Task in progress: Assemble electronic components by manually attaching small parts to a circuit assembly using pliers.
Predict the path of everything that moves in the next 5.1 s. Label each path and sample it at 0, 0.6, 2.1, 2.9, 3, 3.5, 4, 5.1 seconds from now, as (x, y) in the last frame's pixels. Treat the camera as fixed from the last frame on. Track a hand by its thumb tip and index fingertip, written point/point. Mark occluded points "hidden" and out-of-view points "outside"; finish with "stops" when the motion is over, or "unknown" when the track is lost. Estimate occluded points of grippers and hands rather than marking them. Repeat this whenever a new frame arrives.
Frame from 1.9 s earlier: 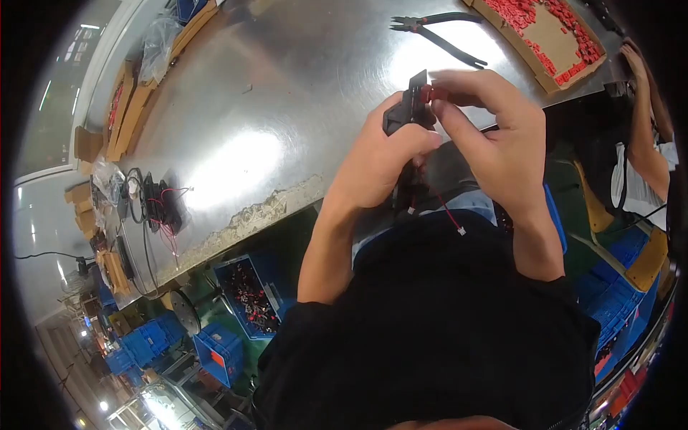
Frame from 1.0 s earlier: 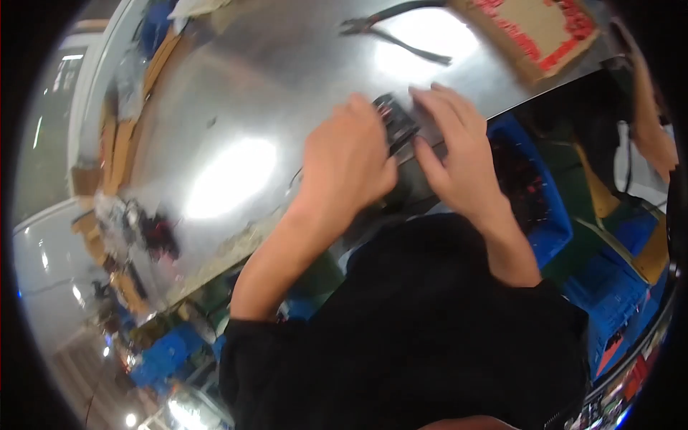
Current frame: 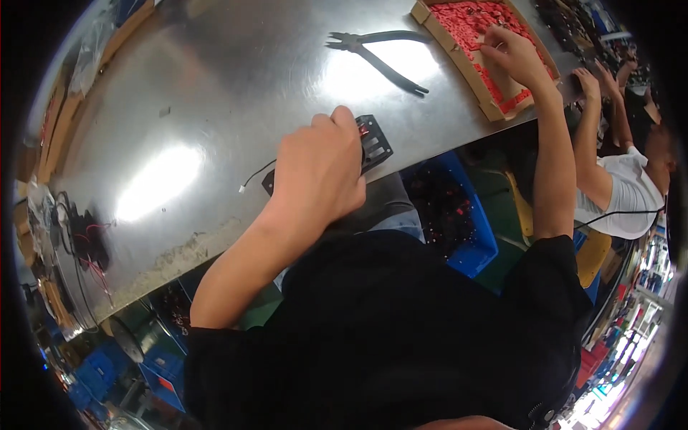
black-handled cutting pliers: (368, 45) (368, 45) (368, 45) (368, 45) (368, 45) (361, 55) (377, 59) (372, 148)
black fan plate assembly with wires: (331, 159) (328, 162) (331, 162) (330, 162) (329, 161) (323, 162) (322, 161) (316, 161)
small red retaining clip: hidden hidden (389, 126) (367, 134) (365, 134) (358, 137) stops
left hand: (349, 166)/(335, 142) (345, 169)/(332, 144) (348, 163)/(337, 141) (346, 164)/(337, 140) (347, 165)/(335, 140) (350, 176)/(325, 149) (375, 171)/(328, 145) (370, 171)/(325, 145)
right hand: (485, 48)/(488, 39) (493, 62)/(495, 52) (403, 129)/(386, 114) (388, 140)/(372, 129) (386, 139)/(370, 128) (360, 41)/(394, 35) outside (543, 85)/(401, 70)

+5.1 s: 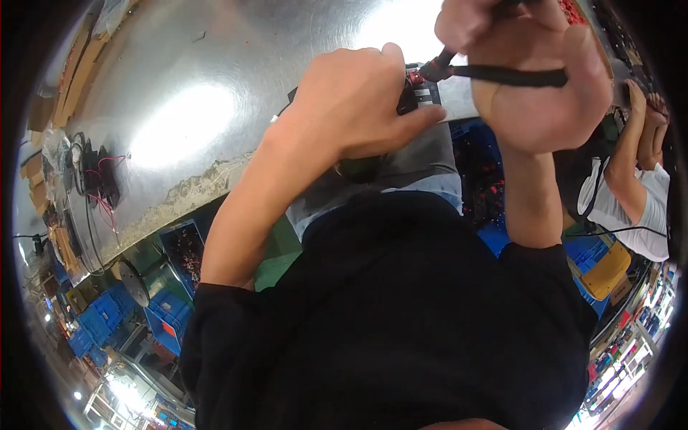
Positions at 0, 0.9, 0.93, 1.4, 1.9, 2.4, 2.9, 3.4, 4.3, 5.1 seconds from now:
black-handled cutting pliers: (468, 59) (464, 71) (460, 70) (419, 68) (418, 23) (454, 24) (453, 54) (423, 62) (436, 35) (455, 47)
left hand: (426, 114)/(379, 79) (434, 110)/(382, 78) (434, 110)/(382, 77) (427, 111)/(384, 77) (418, 111)/(422, 78) (424, 117)/(379, 82) (427, 118)/(382, 82) (427, 114)/(386, 80) (428, 123)/(384, 81) (427, 119)/(377, 80)

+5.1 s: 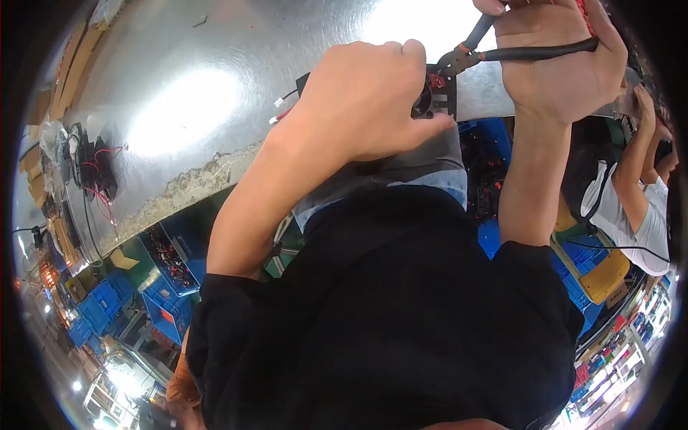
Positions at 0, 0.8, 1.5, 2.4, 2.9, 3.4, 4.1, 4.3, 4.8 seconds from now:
black-handled cutting pliers: (486, 46) (490, 72) (491, 72) (501, 84) (497, 76) (498, 77) (554, 61) (518, 40) (463, 14)
black fan plate assembly with wires: (380, 92) (381, 94) (385, 96) (389, 95) (389, 97) (391, 96) (390, 107) (395, 107) (471, 140)
red connector with metal pins: (435, 81) (438, 84) (438, 81) (439, 71) (441, 73) (444, 71) (444, 81) (448, 84) (497, 123)
left hand: (445, 117)/(395, 72) (444, 117)/(399, 77) (452, 113)/(400, 77) (458, 107)/(400, 76) (452, 107)/(406, 79) (452, 106)/(408, 77) (457, 117)/(407, 83) (455, 120)/(413, 86) (498, 169)/(480, 102)

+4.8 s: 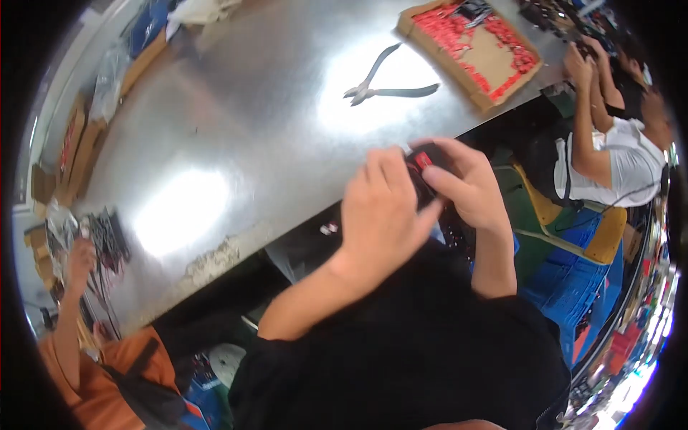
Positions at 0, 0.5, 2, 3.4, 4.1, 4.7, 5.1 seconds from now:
black fan plate assembly with wires: (472, 13) (472, 13) (453, 82) (379, 155) (352, 198) (338, 208) (370, 207)
left hand: (440, 196)/(403, 152) (394, 191)/(380, 175) (384, 117)/(379, 91) (405, 155)/(388, 99) (339, 196)/(390, 167) (357, 229)/(394, 189) (390, 232)/(407, 189)
right hand: (430, 174)/(418, 146) (526, 146)/(526, 140) (488, 47)/(484, 41) (451, 66)/(432, 69) (464, 36)/(461, 27) (511, 34)/(509, 30) (449, 195)/(438, 172)

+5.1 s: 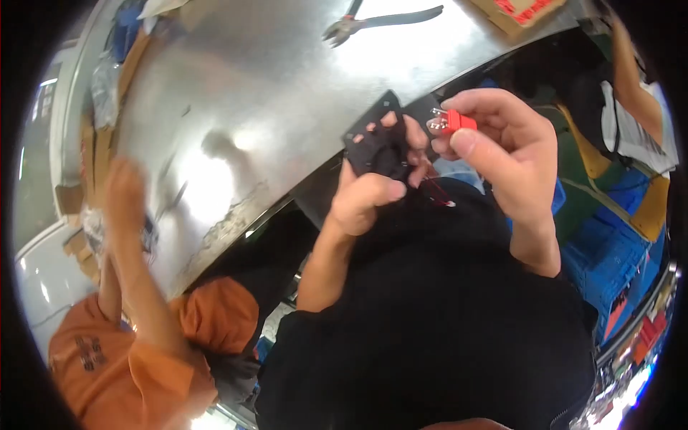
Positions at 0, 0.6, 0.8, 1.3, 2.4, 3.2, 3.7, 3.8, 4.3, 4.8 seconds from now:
black fan plate assembly with wires: (383, 150) (377, 148) (365, 146) (375, 121) (336, 118) (348, 118) (345, 125) (343, 125) (352, 98) (352, 107)
red connector with metal pins: (453, 123) (395, 117) (386, 119) (393, 99) (351, 91) (373, 82) hidden hidden hidden hidden
small red retaining clip: hidden hidden hidden hidden hidden (392, 62) (367, 78) (364, 78) hidden hidden
left hand: (390, 186)/(413, 130) (403, 176)/(406, 124) (394, 171)/(395, 136) (394, 147)/(388, 122) (347, 130)/(329, 105) (357, 120)/(345, 104) (361, 116)/(350, 103) (358, 115)/(348, 102) (381, 102)/(369, 84) (380, 111)/(366, 94)
right hand: (462, 138)/(447, 108) (400, 126)/(392, 102) (398, 128)/(390, 104) (401, 110)/(394, 62) outside (402, 64)/(387, 49) (388, 79)/(364, 69) (386, 79)/(361, 69) (389, 56)/(375, 49) (399, 68)/(388, 63)

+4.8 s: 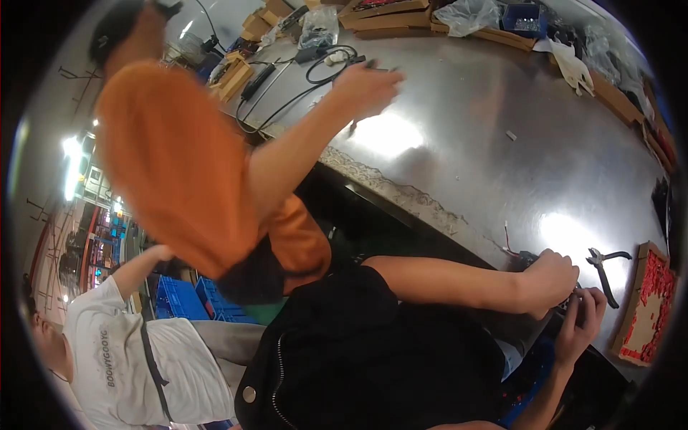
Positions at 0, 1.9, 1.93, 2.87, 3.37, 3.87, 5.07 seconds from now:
black-handled cutting pliers: (604, 267) (605, 301) (605, 301) (595, 302) (612, 307) (594, 271) (593, 291)
left hand: (544, 296)/(554, 281) (557, 309)/(556, 273) (557, 309)/(555, 273) (556, 310)/(557, 276) (557, 307)/(560, 282) (563, 311)/(575, 292) (553, 311)/(555, 276)

